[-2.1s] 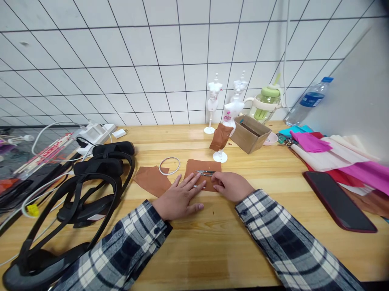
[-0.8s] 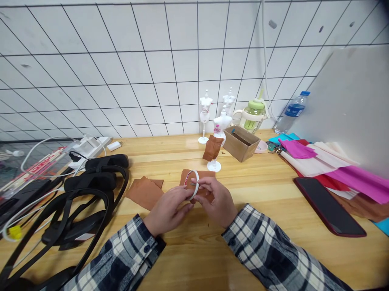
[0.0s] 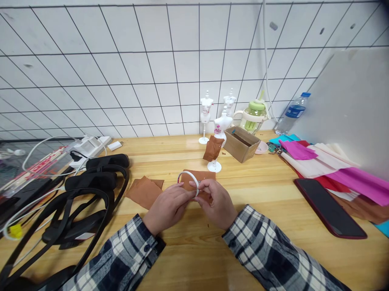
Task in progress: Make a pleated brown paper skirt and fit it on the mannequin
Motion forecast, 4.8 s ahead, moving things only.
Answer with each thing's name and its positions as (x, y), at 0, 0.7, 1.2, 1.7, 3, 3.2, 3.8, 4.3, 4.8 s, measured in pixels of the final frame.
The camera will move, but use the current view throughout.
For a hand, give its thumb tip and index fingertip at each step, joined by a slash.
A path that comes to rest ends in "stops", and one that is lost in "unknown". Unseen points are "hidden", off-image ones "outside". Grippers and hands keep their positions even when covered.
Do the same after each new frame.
left hand: (188, 202)/(198, 195) (184, 199)/(196, 198) (185, 198)/(195, 199) (186, 199)/(197, 196) (191, 203)/(194, 201) (190, 200)/(193, 198) (186, 196)/(190, 196) (182, 190)/(184, 197) (183, 191)/(186, 193)
right hand: (198, 198)/(198, 190) (197, 199)/(195, 185) (196, 199)/(196, 194) (196, 198)/(197, 188) (197, 196)/(199, 190) (199, 192)/(204, 194) (205, 187)/(208, 174) (203, 195)/(206, 194) (204, 191)/(210, 190)

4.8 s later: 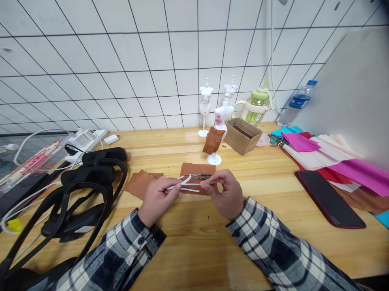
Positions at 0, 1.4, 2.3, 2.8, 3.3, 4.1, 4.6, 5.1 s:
white tape roll: (181, 181) (149, 163) (164, 172) stops
white tape strip: (190, 190) (190, 190) (195, 190) (195, 191) (206, 188) (196, 191) (196, 190) (203, 186)
left hand: (182, 184)/(185, 186) (150, 164)/(153, 169) (189, 189)/(190, 189) (192, 190)/(192, 192) (194, 199)/(201, 194) (196, 192)/(194, 192) (191, 190)/(190, 192) (195, 198)/(200, 195)
right hand: (203, 184)/(209, 182) (207, 192)/(208, 195) (204, 179)/(201, 172) (196, 192)/(196, 193) (211, 187)/(209, 181) (205, 192)/(203, 188) (211, 188)/(210, 184) (208, 186)/(209, 183)

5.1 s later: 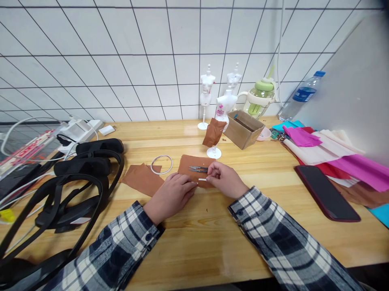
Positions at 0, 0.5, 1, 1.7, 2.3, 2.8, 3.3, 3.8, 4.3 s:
black thread snips: (200, 169) (200, 169) (200, 169) (200, 169) (207, 172) (217, 162) (231, 157) (234, 160) (234, 160)
white tape strip: (202, 179) (202, 183) (200, 183) (202, 185) (207, 187) (205, 189) (205, 189) (189, 176) (184, 169)
left hand: (194, 191)/(199, 188) (194, 192)/(200, 188) (198, 196)/(204, 186) (198, 195)/(206, 188) (197, 196)/(206, 188) (195, 195)/(206, 185) (191, 193)/(202, 179) (183, 173)/(183, 183) (193, 179)/(193, 184)
right hand: (207, 179)/(208, 176) (208, 182)/(211, 180) (209, 182)/(211, 180) (210, 183)/(211, 181) (214, 185)/(220, 178) (224, 165)/(223, 167) (232, 162)/(232, 159) (204, 180)/(206, 182) (196, 183)/(198, 183)

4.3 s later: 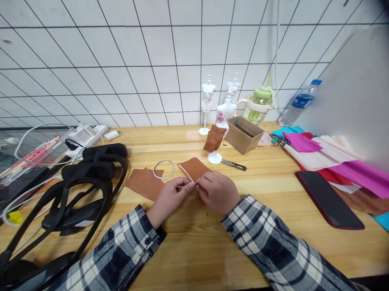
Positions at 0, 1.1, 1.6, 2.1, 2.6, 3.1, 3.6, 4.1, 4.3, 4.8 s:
square brown paper sheet: (196, 171) (205, 212) (209, 201) (203, 201) (202, 202) (201, 205) (196, 207) (195, 209) (199, 207) (193, 208)
white tape strip: (186, 173) (200, 185) (202, 182) (201, 177) (198, 178) (198, 180) (198, 181) stops
left hand: (195, 183)/(194, 188) (197, 193)/(195, 198) (196, 191)/(193, 198) (195, 188)/(195, 195) (194, 190)/(198, 192) (196, 188)/(198, 192) (191, 188)/(189, 195) (191, 189)/(193, 195) (193, 189)/(195, 194) (190, 189)/(191, 196)
right hand: (198, 187)/(199, 187) (203, 183)/(204, 172) (211, 172)/(212, 162) (202, 183)/(201, 184) (199, 186)/(198, 188) (199, 187)/(198, 189) (194, 189)/(190, 189) (195, 189)/(192, 189) (197, 188)/(192, 188) (194, 190)/(190, 190)

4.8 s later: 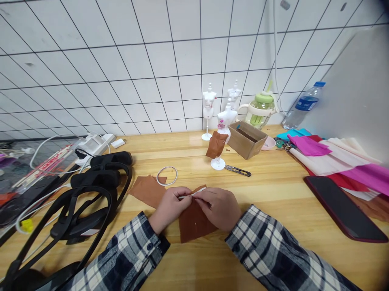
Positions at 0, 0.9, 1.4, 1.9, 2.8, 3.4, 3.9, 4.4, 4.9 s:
square brown paper sheet: (196, 217) (202, 219) (197, 217) (198, 213) (204, 220) (205, 217) (200, 211) (206, 210) (206, 209)
white tape strip: (198, 191) (199, 190) (198, 190) (198, 188) (197, 197) (204, 189) (220, 175) (258, 135) (266, 145)
left hand: (193, 197)/(194, 203) (198, 197)/(199, 203) (193, 195)/(195, 201) (193, 195)/(197, 199) (200, 202)/(203, 202) (198, 202)/(202, 198) (193, 199)/(196, 193) (197, 200)/(200, 201) (196, 197)/(198, 200)
right hand: (198, 198)/(193, 198) (200, 196)/(198, 197) (199, 199)/(193, 196) (201, 197)/(194, 193) (201, 197)/(200, 197) (209, 188)/(209, 190) (230, 171)/(231, 173) (257, 136)/(257, 138) (261, 143)/(260, 137)

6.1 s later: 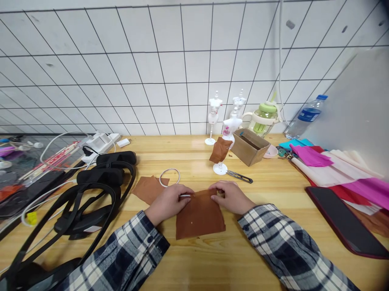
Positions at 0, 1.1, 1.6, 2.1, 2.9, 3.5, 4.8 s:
square brown paper sheet: (201, 214) (203, 215) (204, 215) (204, 218) (205, 218) (199, 221) (207, 209)
left hand: (189, 198)/(194, 194) (187, 198)/(196, 199) (188, 201)/(199, 202) (191, 206)/(201, 203) (195, 208)/(200, 203) (200, 206)/(203, 190) (187, 197)/(194, 185)
right hand: (213, 196)/(209, 191) (219, 196)/(214, 197) (228, 198)/(215, 201) (205, 193)/(203, 179) (219, 197)/(217, 186) (212, 201)/(211, 203) (210, 195)/(204, 188)

